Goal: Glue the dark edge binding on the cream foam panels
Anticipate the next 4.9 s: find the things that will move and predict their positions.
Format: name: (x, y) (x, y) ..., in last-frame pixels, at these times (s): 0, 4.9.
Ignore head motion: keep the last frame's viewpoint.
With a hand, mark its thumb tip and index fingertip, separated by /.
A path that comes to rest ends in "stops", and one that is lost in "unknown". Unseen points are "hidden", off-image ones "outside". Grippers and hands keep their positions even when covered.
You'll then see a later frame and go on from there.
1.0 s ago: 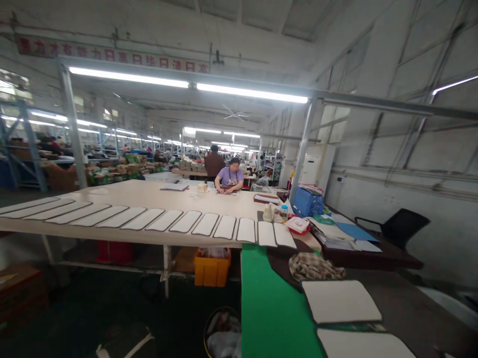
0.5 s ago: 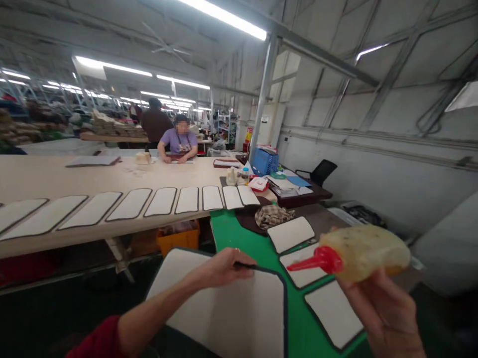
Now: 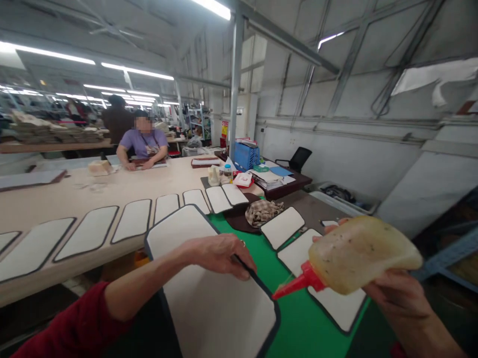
large cream foam panel with dark edging: (213, 293) (199, 255)
left hand: (250, 285)/(256, 284) (217, 207)/(216, 214)

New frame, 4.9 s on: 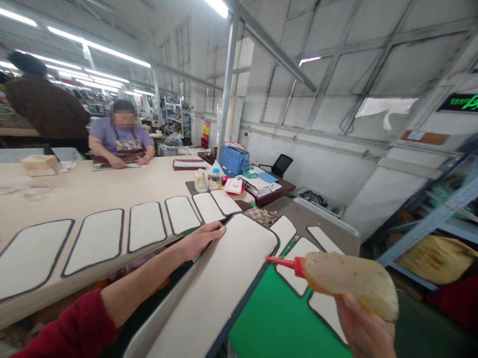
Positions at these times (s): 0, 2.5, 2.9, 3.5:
large cream foam panel with dark edging: (213, 293) (220, 290) (225, 284) (226, 271)
left hand: (232, 230)/(224, 235) (242, 217)/(233, 222) (240, 214)/(232, 219) (232, 211)/(231, 213)

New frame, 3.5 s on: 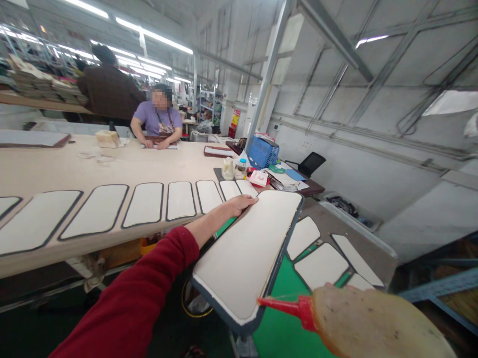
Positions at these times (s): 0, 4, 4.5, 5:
large cream foam panel with dark edging: (250, 255) (290, 240) (255, 223) (245, 218)
glue squeeze bottle with red nozzle: (373, 324) hidden hidden (350, 290)
left hand: (262, 200)/(261, 202) (256, 256)/(258, 253) (267, 207)/(276, 195) (264, 206)/(275, 203)

